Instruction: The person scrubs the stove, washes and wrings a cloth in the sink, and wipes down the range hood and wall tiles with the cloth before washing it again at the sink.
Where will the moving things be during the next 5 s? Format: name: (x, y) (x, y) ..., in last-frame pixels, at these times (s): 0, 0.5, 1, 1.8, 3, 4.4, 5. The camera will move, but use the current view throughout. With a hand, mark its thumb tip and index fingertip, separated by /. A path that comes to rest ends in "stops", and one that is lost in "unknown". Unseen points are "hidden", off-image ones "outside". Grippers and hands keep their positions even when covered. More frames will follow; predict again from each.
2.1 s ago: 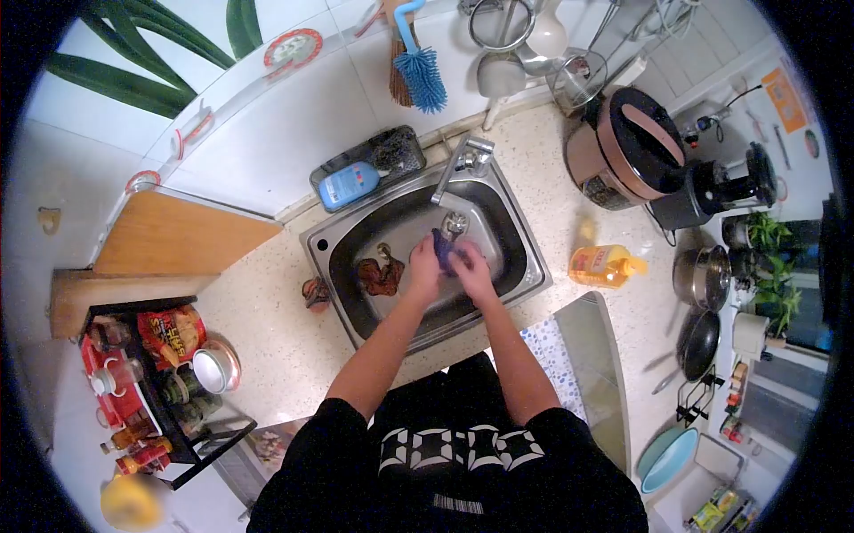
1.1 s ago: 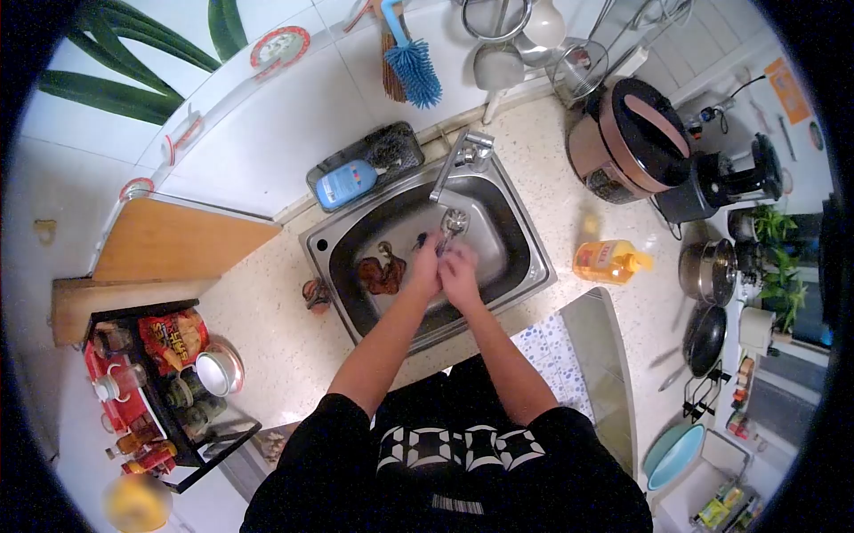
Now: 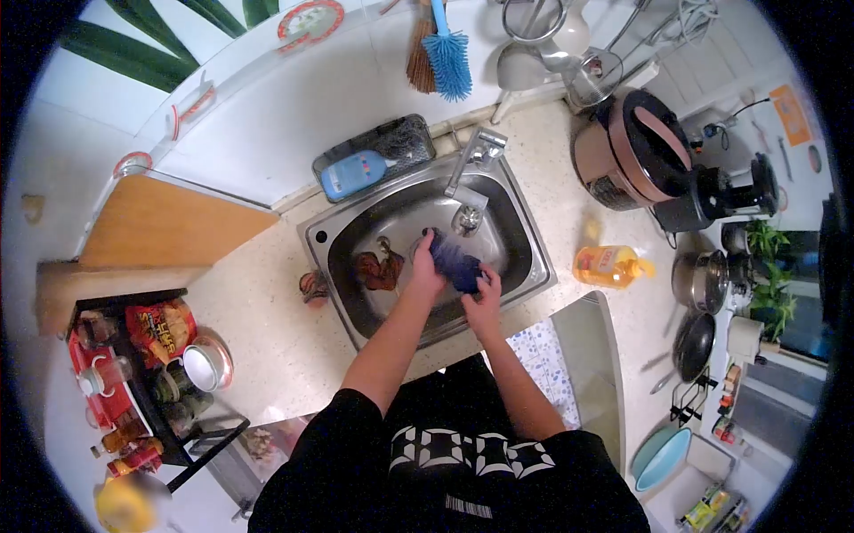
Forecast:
dark blue cloth: (456, 264) (455, 261) (447, 270) (461, 257) (455, 253) (465, 249) (452, 248)
left hand: (428, 231)/(447, 234) (472, 264)/(461, 259) (448, 238)/(437, 247) (461, 239)/(449, 250) (468, 247)/(460, 246) (475, 239)/(456, 238) (429, 225)/(443, 229)
right hand: (463, 291)/(472, 273) (467, 248)/(448, 246) (458, 244)/(448, 246) (470, 249)/(447, 246) (448, 245)/(438, 242) (461, 235)/(441, 240) (471, 237)/(465, 236)

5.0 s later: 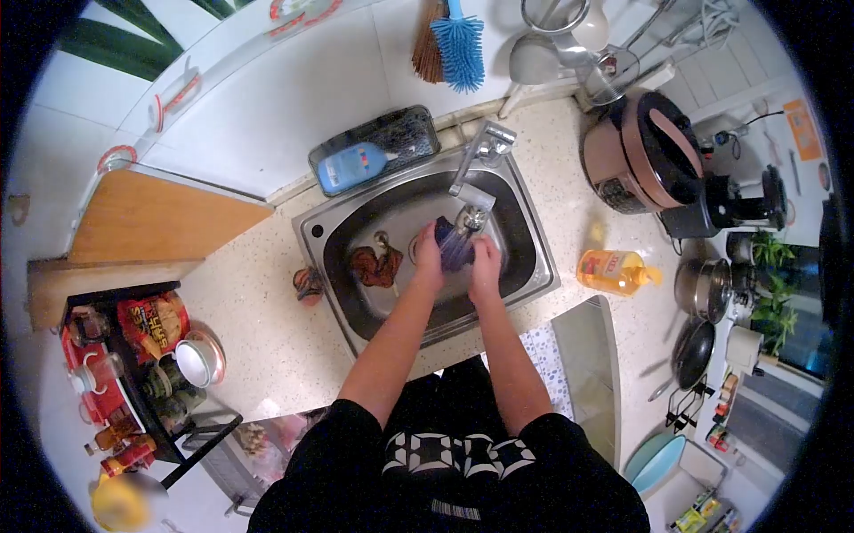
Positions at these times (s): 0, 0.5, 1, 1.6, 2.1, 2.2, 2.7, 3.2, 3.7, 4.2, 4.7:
dark blue cloth: (454, 247) (457, 258) (458, 257) (456, 256) (462, 263) (463, 264) (447, 268) (447, 274) (439, 278) (435, 257) (400, 255)
left hand: (430, 222)/(444, 226) (440, 238)/(463, 240) (442, 225)/(467, 230) (438, 221)/(456, 230) (439, 241)/(439, 257) (441, 244)/(454, 251) (427, 249)/(445, 246) (433, 268)/(430, 259) (412, 256)/(411, 256) (416, 238)/(423, 233) (361, 245)/(378, 232)
right hand: (473, 237)/(468, 235) (495, 246)/(490, 238) (451, 170)/(450, 144) (470, 188)/(470, 166) (454, 259)/(451, 255) (463, 254)/(460, 252) (451, 249)/(447, 257) (468, 254)/(455, 253) (493, 260)/(481, 257) (425, 288)/(447, 246) (411, 284)/(415, 264)

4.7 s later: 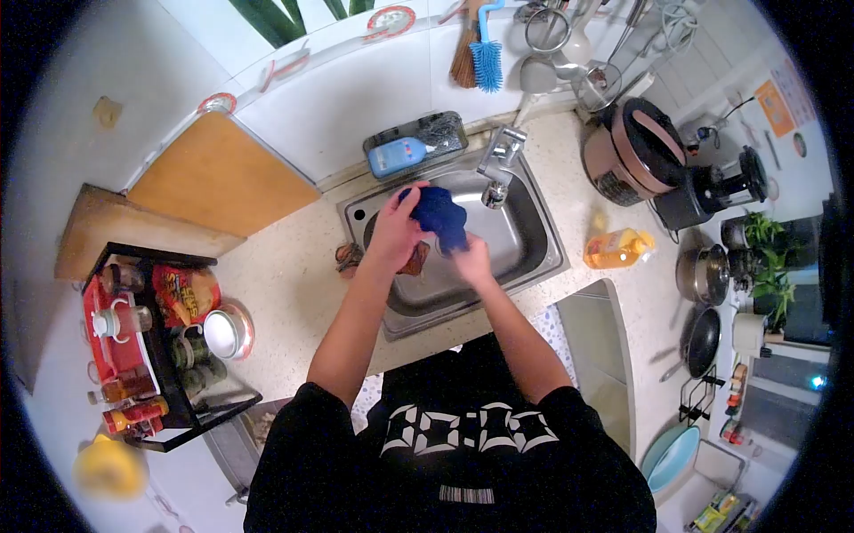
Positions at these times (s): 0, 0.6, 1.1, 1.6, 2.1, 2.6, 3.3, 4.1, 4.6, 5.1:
dark blue cloth: (439, 216) (461, 244) (485, 224) (463, 231) (447, 243) (446, 274) (463, 253) (448, 265) (456, 263) (461, 253)
left hand: (417, 189)/(428, 185) (437, 249)/(432, 215) (476, 256)/(470, 246) (438, 227)/(464, 245) (449, 234)/(459, 242) (478, 268)/(472, 277) (455, 260)/(453, 250) (471, 258)/(460, 263) (479, 245)/(463, 266) (468, 233)/(446, 255)
right hand: (444, 250)/(447, 236) (465, 245)/(458, 233) (509, 205)/(491, 190) (487, 230)/(486, 207) (494, 278)/(482, 250) (472, 255)/(463, 239) (464, 262)/(467, 256) (478, 246)/(462, 226) (467, 257)/(467, 244) (463, 258)/(468, 255)

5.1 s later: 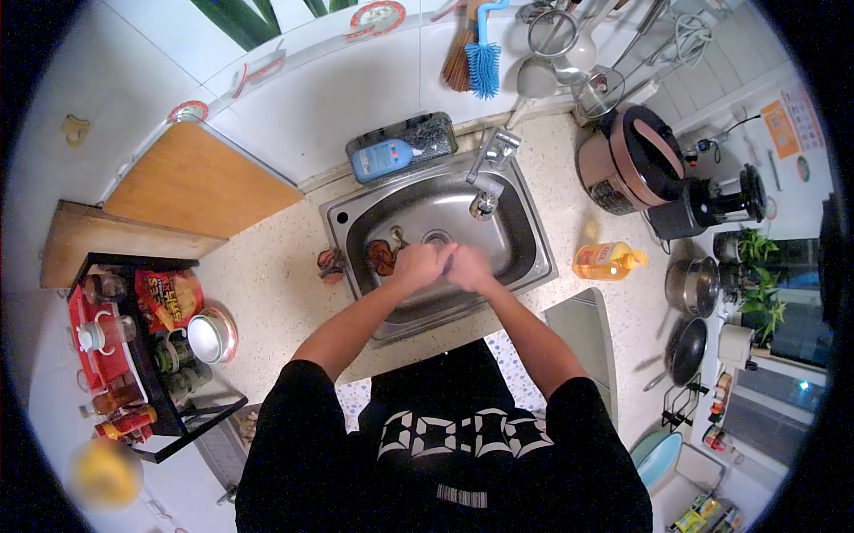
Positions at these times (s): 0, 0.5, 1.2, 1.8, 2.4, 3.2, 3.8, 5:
dark blue cloth: (447, 264) (445, 268) (452, 283) (449, 275) (447, 275) (446, 281) (436, 280) (433, 277)
left hand: (455, 245)/(431, 265) (458, 258)/(437, 258) (464, 296)/(455, 305) (444, 288)/(431, 279) (440, 278)/(432, 272) (462, 290)/(450, 302) (440, 269)/(420, 277) (435, 266)/(416, 272)
right hand: (448, 269)/(454, 266) (437, 275)/(439, 268) (467, 265)/(456, 244) (461, 279)/(464, 274) (456, 284)/(461, 275) (458, 278)/(453, 265) (432, 292)/(430, 284) (430, 290)/(430, 269)

